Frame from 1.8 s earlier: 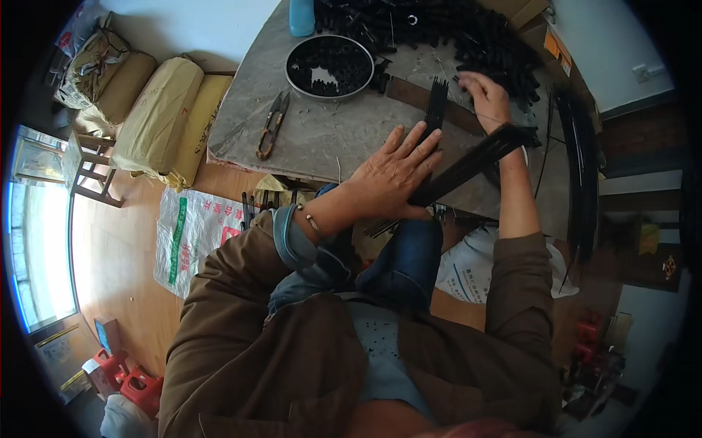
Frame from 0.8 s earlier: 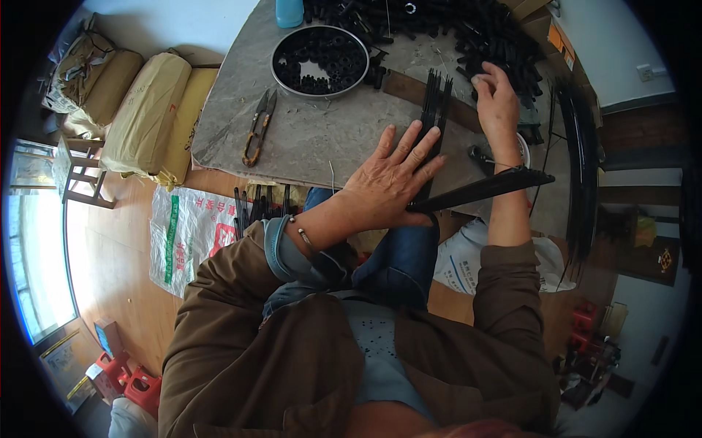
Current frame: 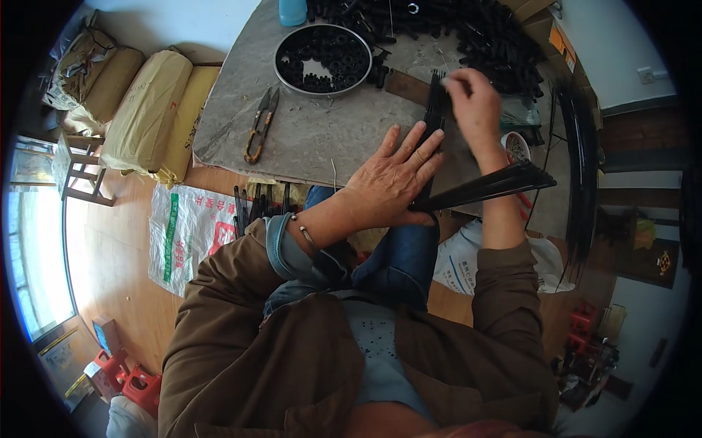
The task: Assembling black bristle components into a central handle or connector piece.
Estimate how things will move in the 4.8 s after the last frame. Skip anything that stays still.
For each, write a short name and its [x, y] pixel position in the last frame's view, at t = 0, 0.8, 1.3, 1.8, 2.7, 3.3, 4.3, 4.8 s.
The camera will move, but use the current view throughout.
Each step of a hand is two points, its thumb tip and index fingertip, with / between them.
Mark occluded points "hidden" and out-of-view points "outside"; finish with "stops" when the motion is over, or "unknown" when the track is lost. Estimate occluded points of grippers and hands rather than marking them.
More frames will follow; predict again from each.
bundle of black umbrella ribs: [466, 193] [464, 193] [466, 204] [467, 208] hidden hidden [468, 205] [465, 208]
thin metal wire: hidden hidden [462, 100] [460, 99] [452, 92] [448, 88] hidden hidden
right hand: [448, 80]/[453, 75] [516, 109]/[519, 106] [469, 101]/[465, 95] [470, 103]/[463, 95] [463, 93]/[460, 85] [460, 89]/[456, 83] [511, 96]/[509, 90] [461, 109]/[450, 93]

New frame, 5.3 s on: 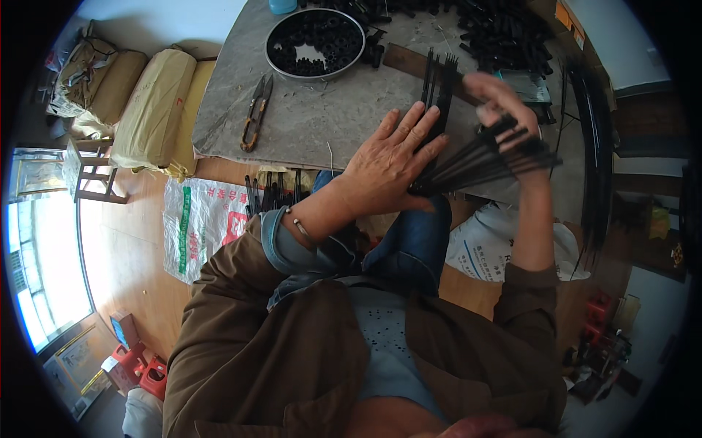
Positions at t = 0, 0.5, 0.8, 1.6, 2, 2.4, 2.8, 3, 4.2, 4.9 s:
bundle of black umbrella ribs: [466, 166] [478, 178] [472, 162] [468, 187] [468, 183] [459, 182] [466, 185] [466, 180] [467, 171] [454, 148]
right hand: [480, 114]/[469, 85] [562, 148]/[528, 119] [559, 147]/[529, 117] [537, 129]/[515, 105] [542, 125]/[526, 102] [563, 127]/[540, 106] [551, 121]/[532, 102] [552, 120]/[533, 101] [538, 101]/[518, 79] [499, 113]/[484, 66]

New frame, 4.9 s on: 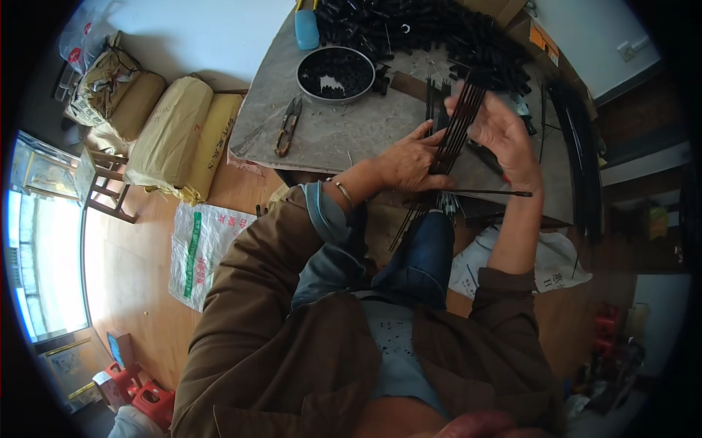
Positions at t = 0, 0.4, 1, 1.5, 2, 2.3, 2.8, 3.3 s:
bundle of black umbrella ribs: [448, 153] [455, 154] [452, 160] [447, 154] [448, 154] [436, 152] [421, 200] [419, 196]
single black umbrella rib: [488, 193] [493, 206] [489, 208] [481, 188] [500, 306] [560, 303] [538, 287] [542, 265]
left hand: [448, 188]/[455, 152] [451, 191]/[457, 152] [451, 191]/[452, 178] [444, 180]/[454, 168] [445, 179]/[456, 175] [436, 177]/[451, 160] [433, 179]/[453, 180] [432, 170]/[444, 173]
right hand: [476, 113]/[463, 84] [466, 88]/[467, 85] [479, 103]/[482, 103] [474, 195]/[476, 196] [461, 308]/[470, 302] [614, 301]/[614, 296] [606, 300]/[604, 306] [598, 284]/[597, 288]

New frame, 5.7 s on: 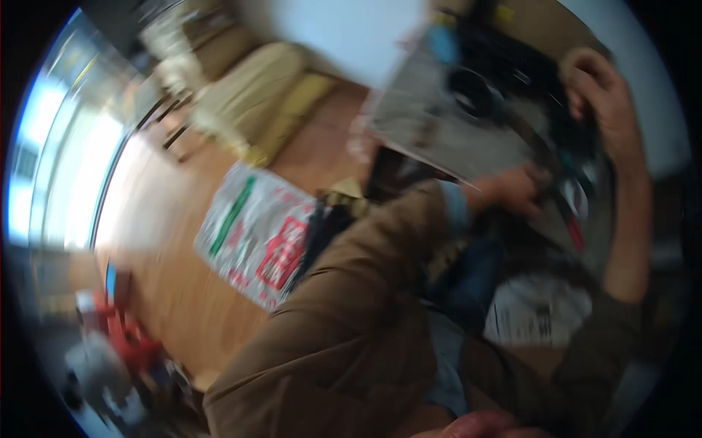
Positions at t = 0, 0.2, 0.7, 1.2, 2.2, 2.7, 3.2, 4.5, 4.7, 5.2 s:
bundle of black umbrella ribs: [548, 170] [533, 182] [521, 185] [513, 185] [516, 186] [521, 192] [526, 190] [550, 194] stops
single black umbrella rib: [597, 213] [597, 213] [597, 213] [597, 213] [601, 219] [606, 160] [565, 187] [543, 198] stops
left hand: [534, 213]/[527, 193] [526, 213]/[526, 191] [515, 221]/[526, 210] [512, 223]/[525, 212] [511, 216]/[522, 209] [519, 217]/[526, 208] [520, 219]/[532, 202] [587, 161]/[589, 154] [588, 159]/[588, 153] [585, 156]/[586, 149]
right hand: [564, 66]/[556, 63] [600, 154]/[595, 147] [586, 185]/[588, 182] [595, 191]/[597, 195] [617, 190]/[620, 178] [617, 140]/[613, 138] [545, 197]/[536, 194] [557, 187]/[555, 182] stops

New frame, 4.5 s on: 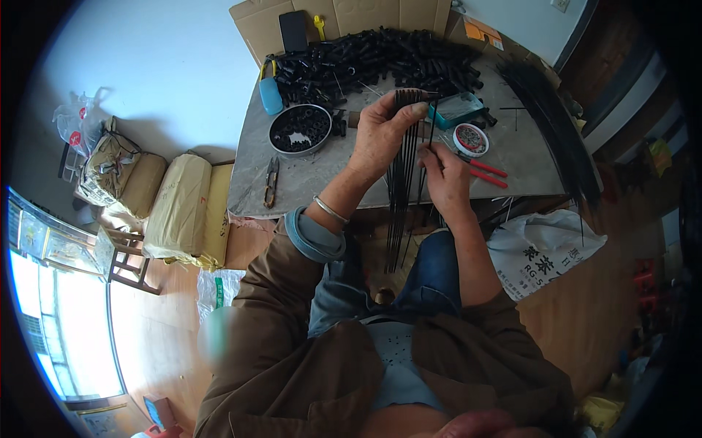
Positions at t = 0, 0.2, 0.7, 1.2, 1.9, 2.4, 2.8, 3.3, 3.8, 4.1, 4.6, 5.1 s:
bundle of black umbrella ribs: [401, 170] [403, 167] [400, 167] [402, 170] [406, 172] [415, 172] [427, 181] [437, 181] [430, 185] [422, 195] [420, 192] [419, 185]
thin metal wire: hidden hidden hidden hidden hidden hidden hidden hidden hidden hidden [451, 105] [412, 115]
left hand: [421, 108]/[424, 98] [420, 106]/[423, 98] [416, 105]/[418, 96] [417, 109]/[420, 101] [410, 216]/[404, 164] [418, 206]/[405, 145] [422, 218]/[411, 165] [419, 225]/[409, 171] [414, 226]/[410, 169] [412, 227]/[408, 170] [411, 222]/[408, 164] [411, 220]/[403, 165]
right hand: [424, 151]/[423, 147] [421, 153]/[420, 152] [420, 151]/[419, 152] [416, 149]/[413, 146] [393, 156]/[390, 161] [403, 151]/[401, 159] [429, 122]/[424, 119] [437, 93]/[438, 90] [459, 108]/[460, 104] [459, 107]/[461, 103] [465, 105]/[465, 102] [428, 117]/[421, 112]

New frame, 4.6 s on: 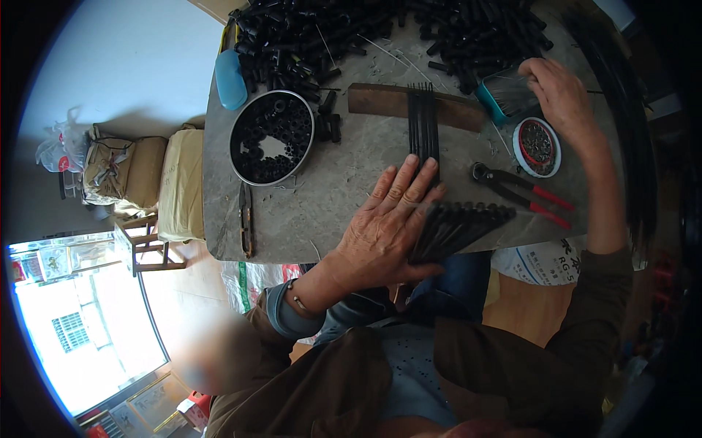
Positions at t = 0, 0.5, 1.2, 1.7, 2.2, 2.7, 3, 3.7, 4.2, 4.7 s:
bundle of black umbrella ribs: [452, 232] [452, 218] [457, 216] [470, 220] [481, 220] [490, 217] [493, 216] [491, 210] [491, 208] [480, 205]
thin metal wire: [510, 76] [449, 95] [448, 95] [451, 94] [450, 91] [450, 89] [450, 88] stops
right hand: [533, 81]/[533, 76] [475, 100]/[464, 90] [473, 99]/[464, 90] [475, 98]/[463, 88] [472, 93]/[459, 85] [461, 88]/[455, 83] [457, 86]/[455, 79] [450, 83]/[445, 78] [463, 83]/[459, 78] [464, 88]/[464, 84]

